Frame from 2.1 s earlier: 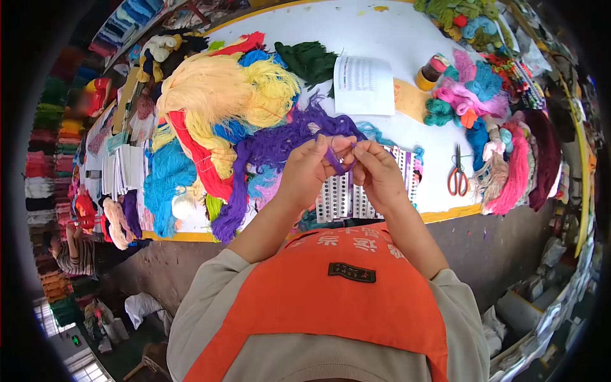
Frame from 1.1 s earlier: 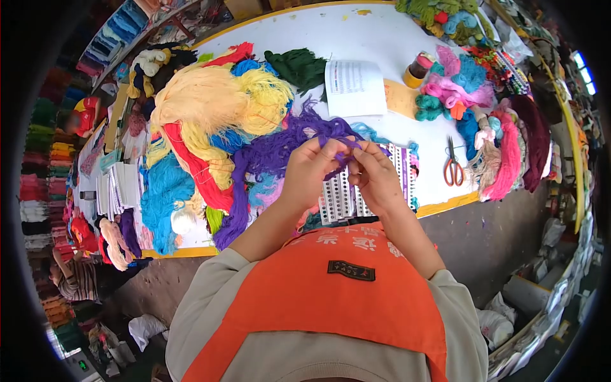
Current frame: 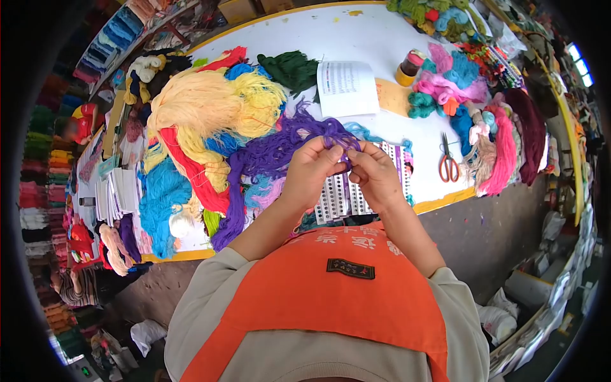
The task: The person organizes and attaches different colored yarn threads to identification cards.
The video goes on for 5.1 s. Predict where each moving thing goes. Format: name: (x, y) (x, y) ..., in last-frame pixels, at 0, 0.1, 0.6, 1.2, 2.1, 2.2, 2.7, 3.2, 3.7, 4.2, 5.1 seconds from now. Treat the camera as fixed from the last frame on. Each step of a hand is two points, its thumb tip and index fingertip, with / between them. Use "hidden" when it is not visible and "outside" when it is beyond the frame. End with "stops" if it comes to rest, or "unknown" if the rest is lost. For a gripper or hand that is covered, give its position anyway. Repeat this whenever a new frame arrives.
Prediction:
thick purple yarn skein: (233, 207) (233, 207) (233, 207) (233, 207) (233, 207) (233, 207) (233, 207) (233, 207) (228, 217) (215, 192) (262, 140)
thin bunch of purple threads: (346, 153) (347, 153) (349, 150) (349, 152) (348, 152) (349, 152) (351, 150) (333, 160) (330, 148) (299, 158) (315, 143)
left hand: (334, 146)/(344, 144) (335, 147)/(344, 145) (335, 146)/(347, 143) (338, 149)/(345, 145) (342, 149)/(344, 147) (338, 144)/(342, 144) (312, 130)/(346, 136) (283, 170)/(283, 164) (235, 174)/(227, 171) (198, 187)/(206, 182) (254, 129)/(269, 117)
right hand: (352, 152)/(351, 150) (353, 151)/(352, 150) (349, 154)/(346, 152) (353, 153)/(349, 150) (354, 152)/(351, 150) (361, 147)/(357, 146) (354, 151)/(349, 150) (373, 140)/(366, 141) (375, 123)/(366, 125) (329, 136)/(318, 137) (297, 153)/(297, 154)

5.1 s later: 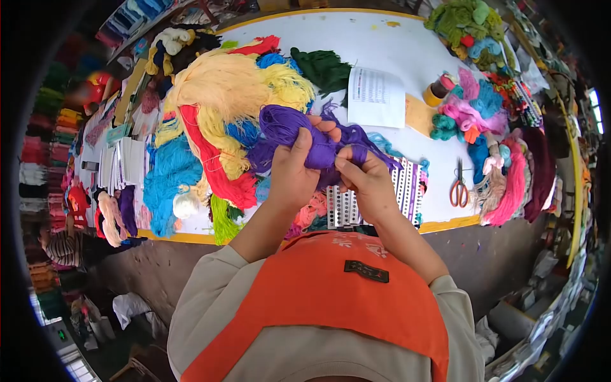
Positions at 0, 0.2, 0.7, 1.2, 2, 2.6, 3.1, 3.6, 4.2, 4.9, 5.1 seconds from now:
thick purple yarn skein: (305, 141) (308, 144) (258, 137) (295, 128) (327, 143) (328, 143) (435, 80) (457, 128) (477, 94) (495, 111) (521, 104)
thin bunch of purple threads: (359, 155) (364, 154) (416, 182) (415, 155) (386, 162) (407, 192) (479, 238) (459, 267) (461, 264) (459, 261) (455, 262)
frayed teal-blue yarn skein: (488, 99) (488, 99) (488, 99) (488, 99) (488, 99) (488, 99) (488, 99) (488, 99) (491, 81) (467, 92) (467, 92)
left hand: (302, 129)/(317, 120) (291, 122)/(311, 120) (204, 112)/(218, 110) (264, 105)/(287, 102) (307, 119)/(329, 120) (302, 105)/(321, 106) (456, 50)/(448, 43) (487, 114)/(481, 109) (509, 83)/(505, 80) (537, 92)/(528, 89) (543, 59)/(542, 62)
right hand: (339, 161)/(338, 162) (355, 156)/(351, 158) (442, 193)/(447, 194) (366, 154)/(359, 149) (370, 160)/(368, 160) (393, 196)/(391, 206) (478, 268)/(477, 271) (463, 282)/(460, 286) (464, 279)/(462, 282) (461, 277)/(458, 280) (457, 277)/(455, 279)

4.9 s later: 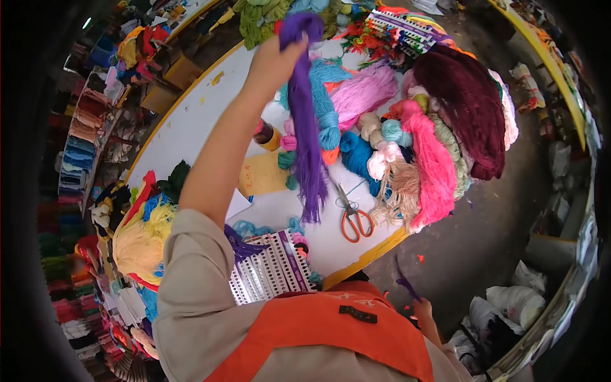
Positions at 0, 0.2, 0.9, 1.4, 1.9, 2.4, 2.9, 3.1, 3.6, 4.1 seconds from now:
thick purple yarn skein: (305, 119) (342, 63) (317, 109) stops
thin bunch of purple threads: (406, 284) (400, 288) (363, 262) (274, 333) (307, 328) (343, 267) (307, 255) (295, 250) (268, 240) (291, 255)
left hand: (306, 39)/(302, 48) outside (349, 259)/(358, 240) (260, 332)/(267, 331) (228, 307)/(233, 303) (274, 249)/(273, 250) (273, 245)/(275, 249) (273, 244)/(275, 245) (264, 244)/(265, 242) (269, 245)/(275, 244)
right hand: (413, 302)/(412, 304) (407, 305)/(407, 305) (368, 251)/(357, 269) (282, 337)/(285, 334) (356, 320)/(352, 322) (277, 244)/(278, 242) (278, 240)/(277, 232) stops

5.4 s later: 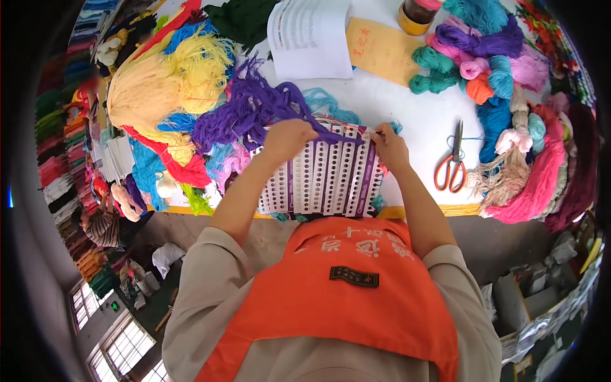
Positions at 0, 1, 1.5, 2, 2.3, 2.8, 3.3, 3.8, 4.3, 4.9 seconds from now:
small turquoise yarn skein: (151, 162) (151, 162) (153, 178) (160, 196) (145, 191) (148, 185) (157, 179) (175, 155) (204, 180) (204, 180)
large turquoise yarn hank: (147, 184) (147, 184) (147, 184) (147, 184) (147, 184) (147, 184) (147, 184) (147, 184) (144, 175) (122, 192)
peach yarn hank: (143, 91) (143, 91) (143, 91) (143, 91) (143, 91) (137, 86) (135, 85) (144, 78) stops
left hand: (315, 134)/(308, 136) (157, 184)/(148, 178) (150, 190)/(143, 185) (149, 213)/(141, 209) (130, 212)/(130, 205) (132, 222)/(130, 212) (135, 213)/(134, 205) (149, 237)/(151, 234) (144, 187)/(139, 185) (110, 192)/(111, 186)
right hand: (374, 136)/(378, 135) (363, 189)/(375, 176) (281, 195)/(283, 174) (204, 191)/(196, 172) (148, 215)/(140, 203) (132, 211)/(129, 208) (135, 213)/(131, 197) (128, 182)/(131, 175) (162, 195)/(168, 188) (175, 200)/(180, 197)

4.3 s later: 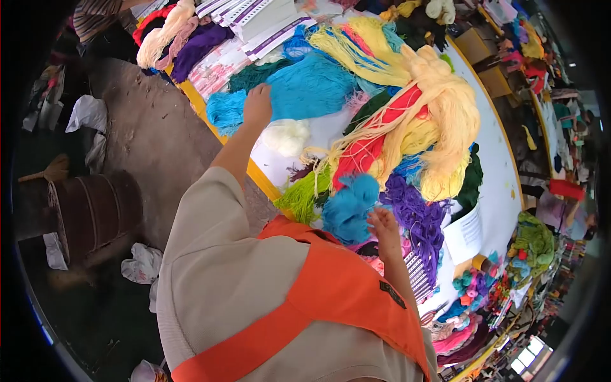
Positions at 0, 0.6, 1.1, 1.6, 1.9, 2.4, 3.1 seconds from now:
large turquoise yarn hank: (291, 93) (303, 91) (431, 189) (380, 351) (398, 343) (369, 329) (391, 368)
left hand: (270, 99)/(270, 86) (304, 61)/(301, 52) (564, 312)/(590, 200) outside (312, 309)/(317, 305) (373, 300)/(380, 289) outside
right hand: (373, 215)/(374, 211) (372, 233)/(371, 231) (379, 273)/(379, 258) (404, 302)/(407, 288) (391, 342)/(405, 330) (369, 332)/(381, 325) (424, 316)/(426, 317)

